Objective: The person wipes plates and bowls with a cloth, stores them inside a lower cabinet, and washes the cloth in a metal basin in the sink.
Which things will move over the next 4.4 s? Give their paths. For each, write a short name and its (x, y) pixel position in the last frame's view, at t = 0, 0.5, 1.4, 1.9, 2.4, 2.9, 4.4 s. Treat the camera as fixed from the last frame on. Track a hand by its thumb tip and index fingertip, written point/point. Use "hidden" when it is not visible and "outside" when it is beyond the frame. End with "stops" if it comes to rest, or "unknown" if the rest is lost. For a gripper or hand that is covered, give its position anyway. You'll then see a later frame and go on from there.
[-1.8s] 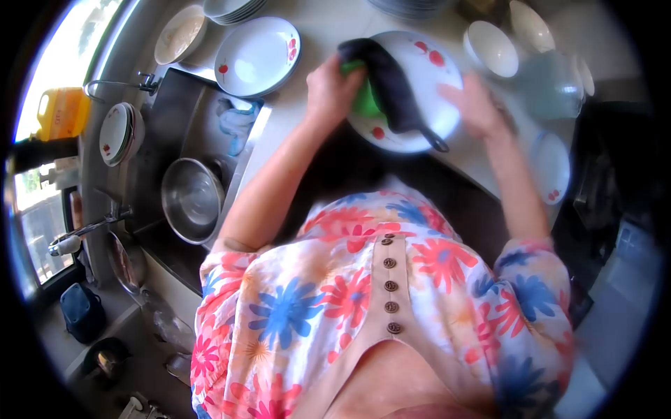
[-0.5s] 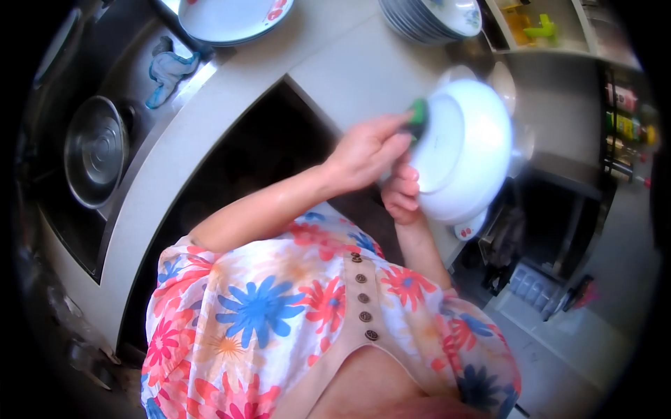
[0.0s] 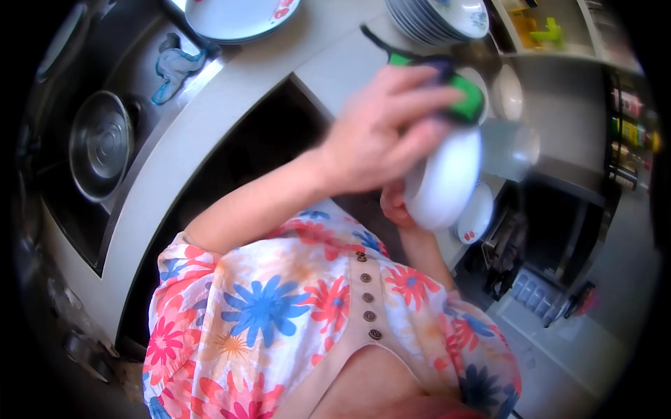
green and dark grey cloth: (453, 92) (400, 110) (279, 109) (264, 127) (304, 137) (286, 141) (257, 87)
white plate with red fruit pattern: (445, 168) (459, 150) (402, 98) (394, 99) (396, 92) stops
white plate with red fruit pattern: (242, 14) (242, 14) (242, 14) (242, 14) (242, 14) (242, 14) outside
left hand: (436, 129)/(452, 96) (379, 75)/(408, 82) (276, 72)/(285, 81) (267, 91)/(277, 104) (311, 112)/(316, 113) outside (126, 35)/(137, 6)
right hand: (439, 165)/(406, 150) (454, 168)/(419, 159) (414, 123)/(414, 109) (405, 126)/(396, 129) (327, 165)/(332, 133) (293, 147)/(295, 129) (266, 78)/(266, 72)

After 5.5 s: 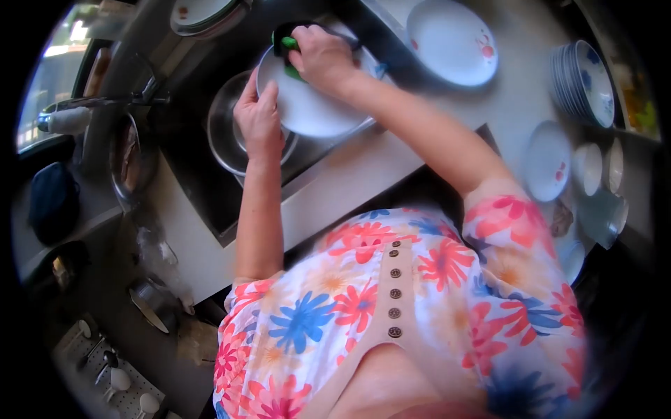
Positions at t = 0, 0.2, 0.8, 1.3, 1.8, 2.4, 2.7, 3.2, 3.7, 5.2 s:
green and dark grey cloth: (290, 46) (281, 123) (284, 59) (327, 95) (264, 41) (330, 89) (301, 22) (298, 90) (287, 43) (321, 68)
white plate with red fruit pattern: (315, 88) (293, 78) (308, 115) (278, 81) (294, 97) (286, 67) (280, 74) (262, 52) (292, 96) (298, 100)
left hand: (275, 82)/(267, 68) (249, 82)/(248, 69) (264, 101)/(263, 73) (249, 87)/(236, 69) (253, 61)/(261, 63) (253, 67)/(248, 55) (241, 56)/(244, 39) (222, 50)/(221, 39) (261, 66)/(267, 60) (257, 89)/(263, 87)
right hand: (291, 51)/(297, 41) (286, 126)/(290, 117) (301, 61)/(292, 47) (320, 87)/(322, 80) (288, 39)/(281, 32) (319, 77)/(320, 74) (301, 33)/(297, 19) (289, 72)/(290, 73) (312, 48)/(304, 42) (339, 77)/(322, 63)

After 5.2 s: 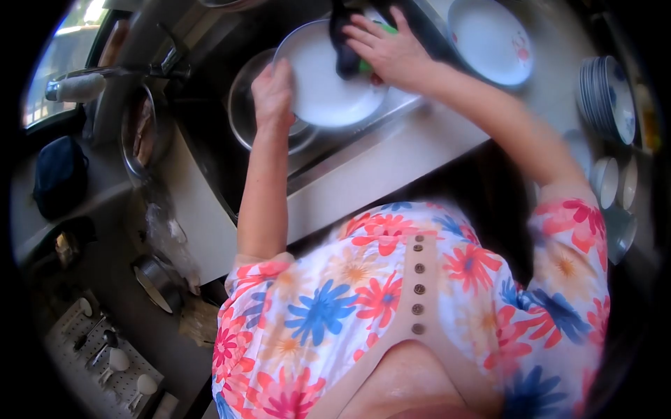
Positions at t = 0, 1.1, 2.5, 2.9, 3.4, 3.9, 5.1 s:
green and dark grey cloth: (352, 44) (495, 201) (554, 225) (553, 240) (537, 227) (532, 228) (343, 26)
white plate with red fruit pattern: (329, 73) (509, 96) (569, 163) stops
white plate with red fruit pattern: (491, 40) (491, 40) (491, 40) (491, 40) (491, 40) (531, 55) (338, 54)
left hand: (284, 60)/(290, 60) (465, 45)/(469, 51) (556, 156)/(539, 139) (519, 58)/(498, 56) (450, 19)/(436, 16) (460, 10)/(455, 11) (289, 48)/(295, 26)
right hand: (371, 54)/(354, 39) (504, 179)/(481, 182) (569, 205)/(562, 203) (566, 217)/(556, 221) (545, 207)/(538, 205) (546, 205)/(536, 202) (349, 37)/(338, 32)

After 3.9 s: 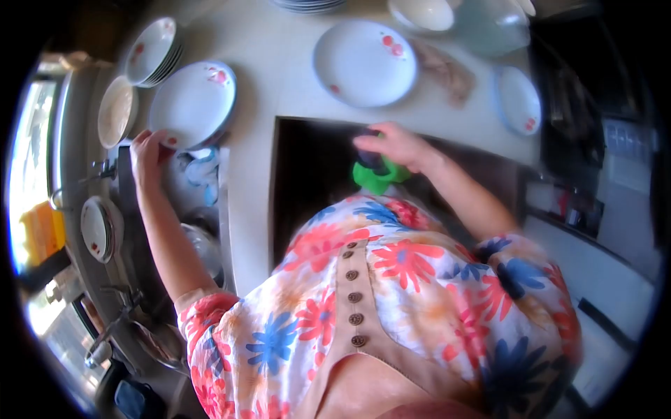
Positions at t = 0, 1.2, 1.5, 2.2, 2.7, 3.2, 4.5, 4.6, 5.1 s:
green and dark grey cloth: (376, 168) (151, 215) (141, 233) (168, 215) (156, 203) (166, 222) (170, 262) (183, 260) (156, 217)
white plate with red fruit pattern: (193, 105) (159, 248) (160, 250) (130, 237) (161, 243) (149, 270) (163, 232) (168, 234) (167, 257)
left hand: (164, 131)/(165, 132) (146, 261)/(137, 246) (142, 258)/(134, 245) (134, 260)/(125, 253) (135, 249)/(136, 241) (142, 290)/(140, 283) (150, 258)/(153, 249) (153, 259)/(157, 250) (152, 278)/(155, 269)
right hand: (358, 141)/(358, 143) (159, 216)/(154, 220) (140, 232)/(128, 225) (159, 218)/(158, 214) (151, 211)/(152, 201) (152, 212)/(164, 215) (185, 268)/(176, 261) (198, 260)/(188, 254) (139, 222)/(162, 208)

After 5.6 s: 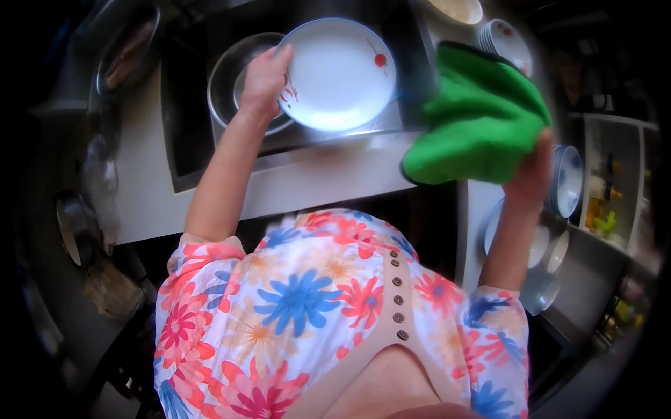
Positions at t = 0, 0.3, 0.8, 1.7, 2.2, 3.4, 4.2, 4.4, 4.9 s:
green and dark grey cloth: (480, 117) (438, 119) (425, 145) (455, 131) (458, 173) (457, 276) (454, 286) (464, 291) (476, 272)
white plate with red fruit pattern: (334, 74) (376, 125) (394, 165) (419, 150) (483, 160) (519, 222) (511, 236) stops
left hand: (290, 46)/(300, 49) (351, 82)/(358, 83) (381, 110)/(388, 109) (414, 99)/(414, 103) (460, 110)/(454, 105) (506, 181)/(496, 177) (506, 209)/(500, 194) (508, 211)/(502, 193) (482, 109)/(470, 97)
right hand: (553, 138)/(518, 99) (407, 138)/(417, 107) (418, 123)/(421, 122) (446, 132)/(446, 128) (471, 164)/(458, 160) (473, 261)/(465, 254) (464, 276)/(458, 271) (474, 280)/(468, 275) (482, 266)/(482, 258)

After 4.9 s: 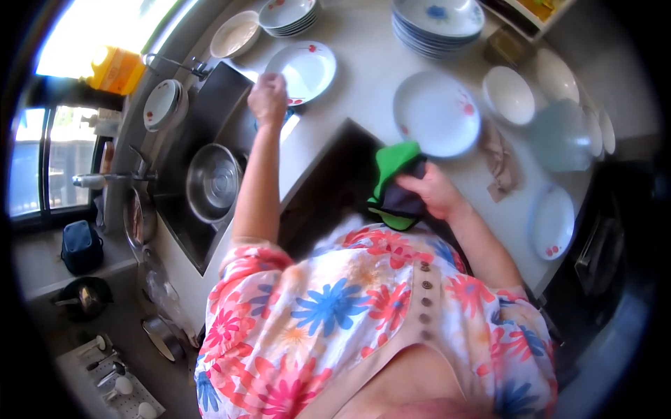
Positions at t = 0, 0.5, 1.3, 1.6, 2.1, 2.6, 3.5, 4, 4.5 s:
green and dark grey cloth: (398, 186) (337, 114) (242, 109) (214, 96) (255, 124) (273, 102) (251, 90) (291, 94) (272, 92)
white plate with red fruit pattern: (301, 72) (294, 81) (226, 120) (241, 124) (231, 90) (244, 111) (236, 96) (251, 108) (287, 141)
left hand: (281, 75)/(273, 77) (269, 93)/(270, 90) (197, 112)/(200, 104) (206, 110)/(211, 103) (198, 94)/(198, 85) (212, 105)/(218, 99) (206, 102)/(209, 95) (222, 102)/(227, 100) (254, 115)/(260, 112)
right hand: (398, 176)/(391, 168) (348, 94)/(342, 89) (255, 128)/(260, 125) (226, 94)/(223, 84) (247, 110)/(248, 110) (259, 110)/(264, 104) (241, 87)/(245, 70) (279, 124)/(277, 121) (271, 102)/(280, 89)

